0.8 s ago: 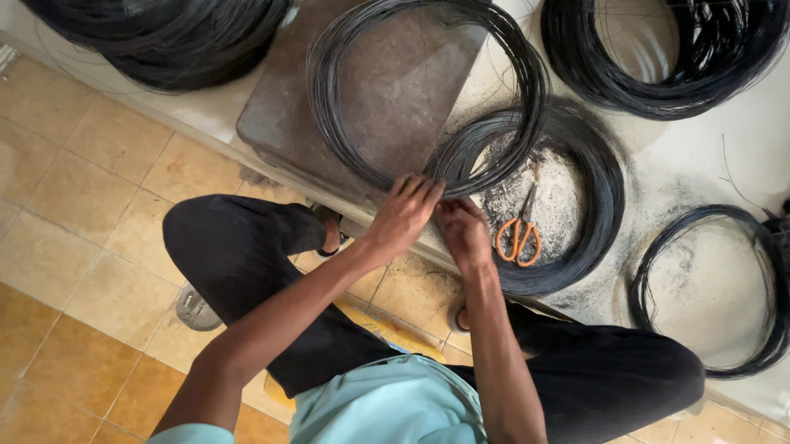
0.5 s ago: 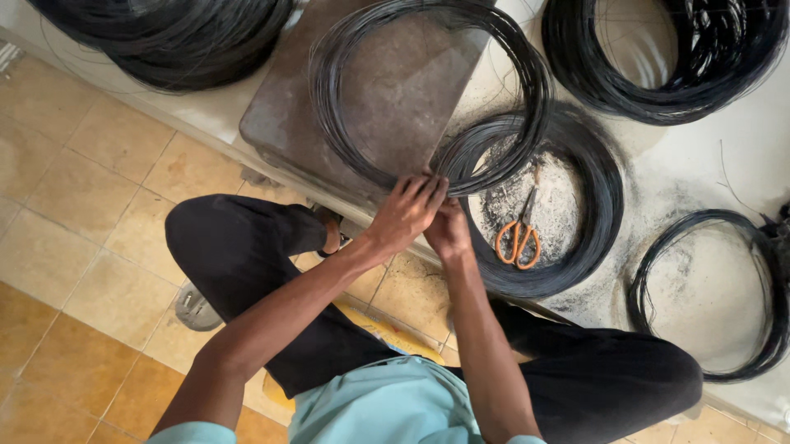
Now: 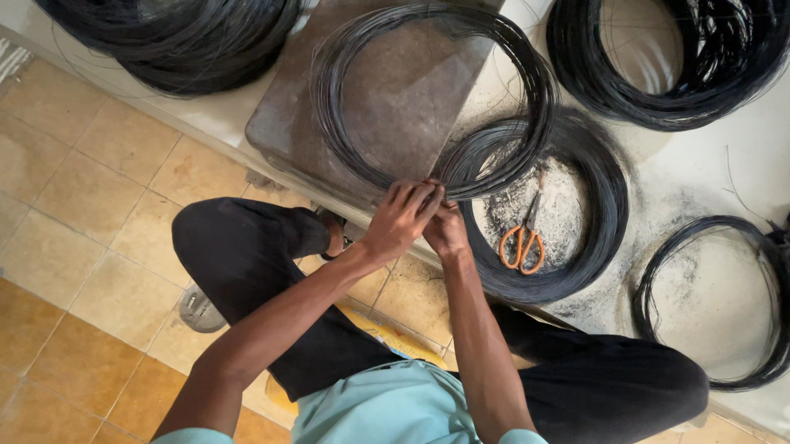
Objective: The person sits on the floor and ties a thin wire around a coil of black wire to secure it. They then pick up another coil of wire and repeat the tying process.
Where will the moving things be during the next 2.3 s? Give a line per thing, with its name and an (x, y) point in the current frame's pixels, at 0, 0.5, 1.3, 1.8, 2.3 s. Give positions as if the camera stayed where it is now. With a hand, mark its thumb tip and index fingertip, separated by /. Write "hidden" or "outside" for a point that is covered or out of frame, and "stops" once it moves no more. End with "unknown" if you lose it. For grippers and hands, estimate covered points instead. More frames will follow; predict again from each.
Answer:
left hand: (430, 202)/(442, 192) (423, 202)/(431, 190) (418, 212)/(427, 203) stops
right hand: (424, 196)/(423, 182) (428, 206)/(428, 203) (434, 224)/(436, 221) (421, 229)/(425, 221) (438, 198)/(446, 200)

